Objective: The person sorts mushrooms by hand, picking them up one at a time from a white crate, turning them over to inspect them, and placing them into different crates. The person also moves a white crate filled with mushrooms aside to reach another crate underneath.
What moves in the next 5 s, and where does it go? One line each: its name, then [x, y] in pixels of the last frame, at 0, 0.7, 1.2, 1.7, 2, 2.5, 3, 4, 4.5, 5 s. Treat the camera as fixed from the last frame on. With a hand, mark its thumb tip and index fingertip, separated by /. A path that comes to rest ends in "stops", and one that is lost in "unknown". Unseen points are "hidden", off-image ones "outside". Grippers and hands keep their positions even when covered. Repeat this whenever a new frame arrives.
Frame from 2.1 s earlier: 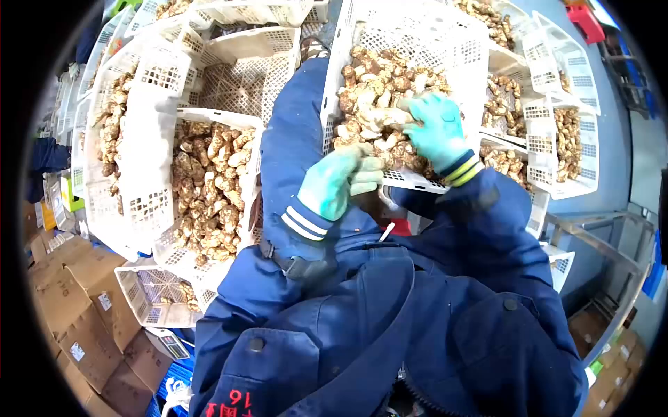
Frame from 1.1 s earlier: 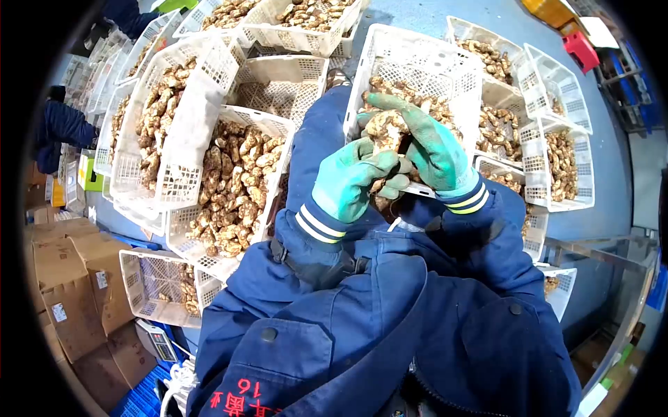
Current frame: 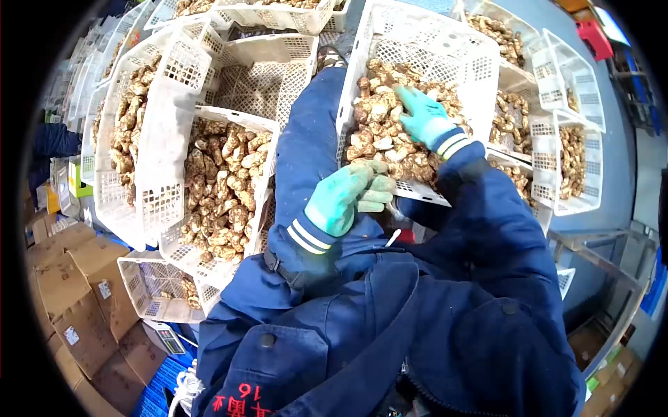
large thick-stemmed mushroom: hidden [408, 119] [381, 184] [376, 203] [387, 201] [393, 205] [383, 196] [343, 181] [236, 190] [189, 233]
left hand: [363, 169]/[385, 167] [349, 158]/[374, 158] [337, 190]/[379, 175] [339, 189]/[394, 188] [355, 209]/[396, 195] [348, 200]/[400, 195] [373, 227]/[391, 193] [365, 208]/[355, 180] [251, 203]/[260, 191] [193, 252]/[206, 201]
right hand: [404, 113]/[399, 88] [412, 153]/[399, 136] [419, 185]/[413, 119] [406, 183]/[390, 148] [420, 191]/[396, 144] [424, 185]/[400, 156] [439, 187]/[406, 149] [369, 215]/[367, 158] [391, 185]/[385, 150] [369, 193]/[361, 163]

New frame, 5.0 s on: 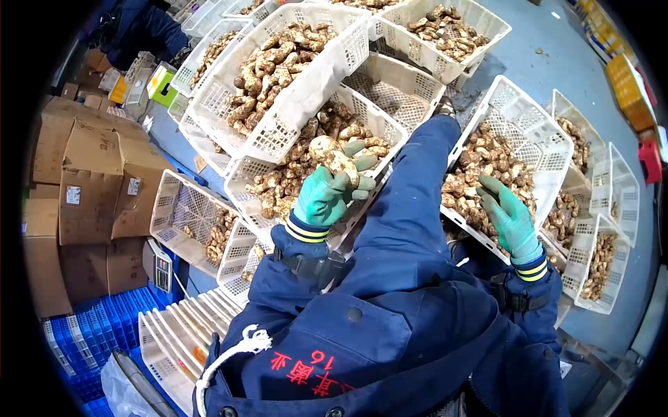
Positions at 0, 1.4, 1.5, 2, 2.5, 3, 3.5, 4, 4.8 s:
white-stemmed mushroom with a brown cap: hidden hidden hidden [522, 178] [504, 178] [501, 198] [495, 184] hidden hidden
left hand: [341, 170]/[357, 147] [476, 181]/[480, 188] [475, 182]/[482, 192] [476, 183]/[483, 191] [505, 214]/[519, 192] [490, 182]/[520, 204] [478, 193]/[490, 200] [468, 138]/[481, 153] [484, 171]/[496, 182]
right hand: [487, 199]/[483, 181] [528, 183]/[532, 169] [523, 177]/[525, 159] [520, 187]/[521, 187] [515, 210]/[498, 217] [537, 190]/[519, 167] [542, 184]/[529, 171] [522, 178]/[526, 171] [497, 144]/[495, 129]

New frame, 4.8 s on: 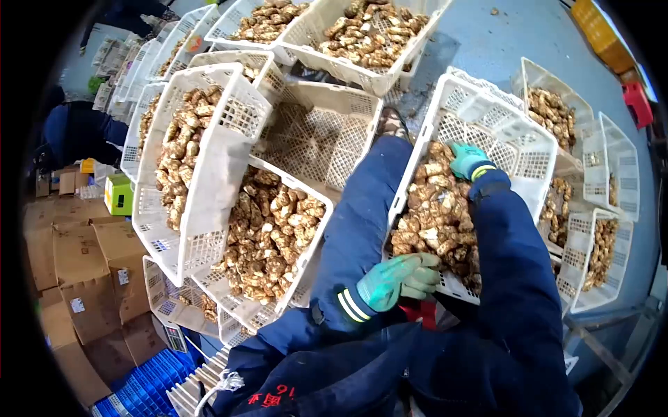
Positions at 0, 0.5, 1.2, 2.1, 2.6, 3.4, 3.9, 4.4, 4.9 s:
long mottled mushroom: hidden hidden [506, 225] [443, 313] [435, 316] [437, 324] [418, 313] [418, 335] [393, 315]
long mottled mushroom: hidden hidden hidden hidden [446, 354] [453, 344] [457, 351] [465, 362] [445, 309]
left hand: [416, 262]/[438, 264] [415, 262]/[434, 259] [418, 287]/[439, 285] [427, 314]/[440, 293] [415, 326]/[440, 294] [422, 323]/[432, 295] [411, 322]/[428, 297] [400, 340]/[443, 312] [418, 333]/[421, 304]
right hand: [456, 164]/[451, 143] [454, 178]/[463, 165] [524, 243]/[524, 212] [469, 332]/[471, 291] [450, 342]/[445, 328] [460, 324]/[450, 297] [483, 336]/[469, 300] [509, 353]/[478, 318] [480, 322]/[467, 289]

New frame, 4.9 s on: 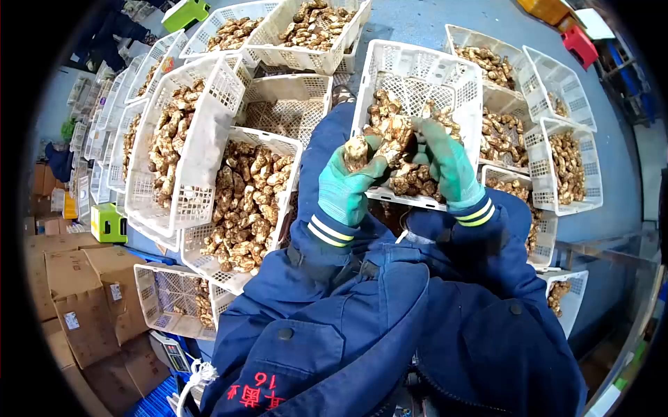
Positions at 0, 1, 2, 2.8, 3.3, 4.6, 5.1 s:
long mottled mushroom: [356, 153] [334, 151] hidden hidden hidden hidden hidden
long mottled mushroom: [397, 142] [404, 147] [378, 150] [359, 147] [322, 137] hidden hidden
left hand: [382, 163]/[376, 141] [339, 170]/[340, 136] [345, 156]/[364, 150] [341, 163]/[366, 156] [321, 159]/[319, 159] [180, 142]/[169, 124] [149, 210]/[139, 196]
right hand: [427, 136]/[409, 124] [413, 168]/[409, 164] [388, 131]/[379, 132] [426, 135]/[411, 141] [440, 141]/[430, 146] [446, 141]/[439, 145] [363, 120]/[359, 112]

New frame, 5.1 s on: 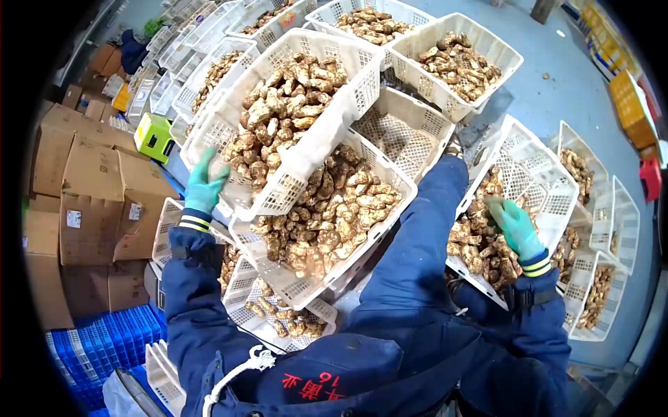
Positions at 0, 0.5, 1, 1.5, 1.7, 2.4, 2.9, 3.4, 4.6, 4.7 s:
white plastic crate filled with mushrooms: [284, 120] [288, 130] [318, 165] [350, 140] [324, 74] [312, 65] [313, 61] [325, 60] stops
left hand: [225, 172]/[218, 150] [238, 195]/[239, 190] [270, 243]/[258, 230] [271, 196]/[263, 181] [244, 126]/[242, 120] [277, 103]/[260, 107] [262, 108]/[262, 112] [476, 205]/[482, 202] [511, 272]/[516, 269] [503, 269]/[506, 267]
right hand: [494, 213]/[493, 201] [405, 153]/[411, 130] [390, 144]/[395, 143] [439, 160]/[442, 154] [402, 73]/[397, 52] [453, 178]/[450, 168] [495, 205]/[493, 194] [532, 224]/[533, 216] [521, 273]/[514, 252] [517, 273]/[512, 247]

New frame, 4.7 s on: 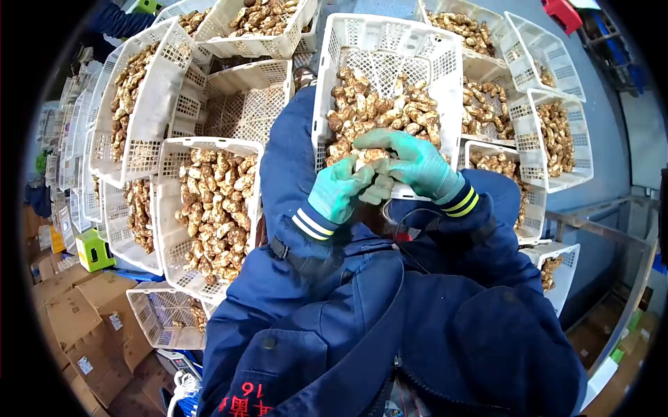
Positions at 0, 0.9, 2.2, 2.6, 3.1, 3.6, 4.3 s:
mushroom with a round brown cap: [371, 158] [348, 149] [314, 129] [316, 128] [322, 134] [331, 136] [232, 146]
tan speckled mushroom: hidden hidden [335, 112] [331, 124] [340, 128] hidden hidden
slender mushroom with a white stem tip: hidden hidden hidden hidden [348, 105] [356, 103] [401, 98]
left hand: [369, 171]/[379, 164] [364, 155]/[369, 150] [325, 126]/[336, 111] [325, 124]/[344, 118] [337, 137]/[338, 126] [344, 149]/[342, 130] [239, 156]/[250, 125]
right hand: [381, 166]/[361, 140] [392, 79]/[390, 73] [350, 117]/[351, 114] [345, 107]/[347, 87] [350, 112]/[349, 98] [361, 110]/[354, 90] [413, 123]/[398, 83]

